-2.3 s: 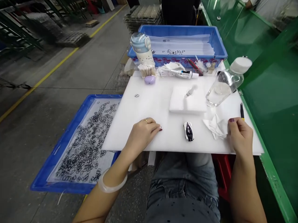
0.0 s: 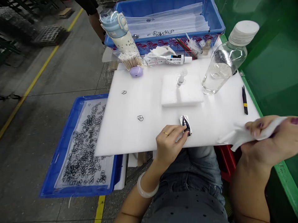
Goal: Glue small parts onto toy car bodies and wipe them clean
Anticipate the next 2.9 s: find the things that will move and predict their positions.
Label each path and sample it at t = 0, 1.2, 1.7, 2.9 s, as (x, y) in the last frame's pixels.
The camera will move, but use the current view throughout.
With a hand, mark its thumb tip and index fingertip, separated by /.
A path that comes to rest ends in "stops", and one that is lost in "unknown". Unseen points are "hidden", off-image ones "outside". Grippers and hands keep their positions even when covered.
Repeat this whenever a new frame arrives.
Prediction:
white wiping cloth: (249, 133) (198, 126) (198, 127) (201, 135)
left hand: (186, 131)/(188, 128) (183, 129)/(184, 122) (183, 129)/(185, 123) (190, 136)/(189, 124)
right hand: (274, 117)/(267, 127) (192, 126)/(194, 128) (192, 126)/(194, 128) (197, 136)/(194, 132)

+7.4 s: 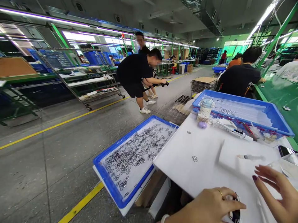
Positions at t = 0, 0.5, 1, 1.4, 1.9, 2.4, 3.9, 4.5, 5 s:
black and white toy car: (235, 209) (234, 210) (234, 209) (235, 209) (234, 208) (236, 209) (244, 201) (245, 201) (245, 203)
clear plastic syringe: (250, 157) (248, 162) (257, 161) (248, 163) (238, 167) (250, 169) (297, 220) outside outside
left hand: outside/(245, 208) outside/(240, 206) outside/(240, 205) outside/(240, 206) outside/(240, 206) outside/(237, 199) (238, 213)/(240, 200) stops
right hand: (251, 178)/(255, 166) (236, 158)/(234, 157) (248, 159)/(239, 160) (236, 161)/(232, 162) (234, 164)/(231, 163) (236, 166)/(232, 166) outside outside outside

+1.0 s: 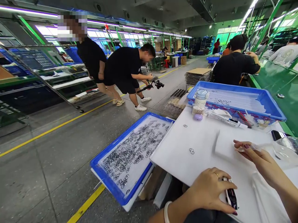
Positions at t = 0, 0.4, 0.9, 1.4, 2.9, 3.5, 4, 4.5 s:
black and white toy car: (230, 195) (231, 195) (231, 194) (232, 194) (240, 186) (240, 186) (241, 188) (237, 190)
clear plastic syringe: (251, 147) (243, 150) (234, 154) (245, 155) (290, 200) (291, 203) (295, 209) (246, 150)
left hand: (240, 219)/(237, 189) (239, 216)/(236, 190) (239, 216)/(236, 190) (240, 217)/(234, 184) (235, 197)/(236, 185) (234, 197)/(235, 184) (234, 199)/(235, 185) (227, 204)/(236, 190)
right hand: (243, 146)/(235, 148) (232, 149)/(228, 150) (230, 152)/(227, 151) (232, 154)/(228, 154) outside/(275, 208) outside/(277, 210) outside/(274, 205) (277, 178)/(273, 183)

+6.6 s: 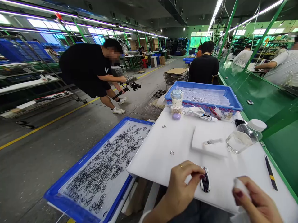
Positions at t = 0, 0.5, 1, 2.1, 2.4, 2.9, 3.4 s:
white wiping cloth: hidden hidden (228, 211) (224, 206) (225, 212) (220, 203) (219, 201)
small black window frame part: (204, 175) (222, 188) (223, 189) (216, 182) (220, 186) (216, 179) (213, 176)
left hand: (199, 173)/(204, 174) (224, 192)/(226, 186) (226, 192)/(231, 187) (212, 182)/(221, 183) (222, 187)/(224, 181) (215, 179)/(219, 179) (210, 174)/(214, 174)

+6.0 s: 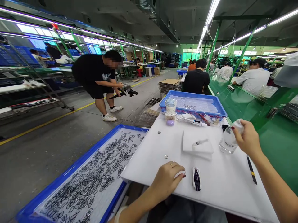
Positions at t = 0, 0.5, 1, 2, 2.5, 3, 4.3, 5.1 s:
white wiping cloth: (238, 125) (220, 147) (197, 175) (238, 199) hidden hidden (206, 184) (208, 185)
small black window frame part: hidden (202, 175) (198, 175) (190, 173) (187, 170) (186, 175) (196, 179) hidden
left hand: (183, 174)/(186, 172) (201, 172)/(200, 172) (197, 171)/(196, 170) (190, 174)/(188, 171) (187, 171)/(187, 170) (186, 176)/(186, 174) (194, 181)/(197, 177) (199, 194)/(202, 175)

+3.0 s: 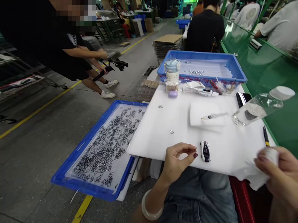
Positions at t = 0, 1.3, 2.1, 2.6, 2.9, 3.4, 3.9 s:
black and white toy car: (205, 151) (205, 151) (203, 154) (203, 156) (203, 156) (201, 158) (202, 158)
white wiping cloth: hidden (214, 155) (217, 157) (215, 157) (216, 158) (228, 163) (218, 165)
small black window frame part: (196, 152) (205, 152) hidden hidden hidden hidden hidden
left hand: (197, 153)/(196, 150) (203, 154)/(206, 151) (208, 165)/(212, 149) (204, 157)/(208, 149) (205, 156)/(208, 150) (203, 160)/(205, 152) (204, 158)/(206, 151)

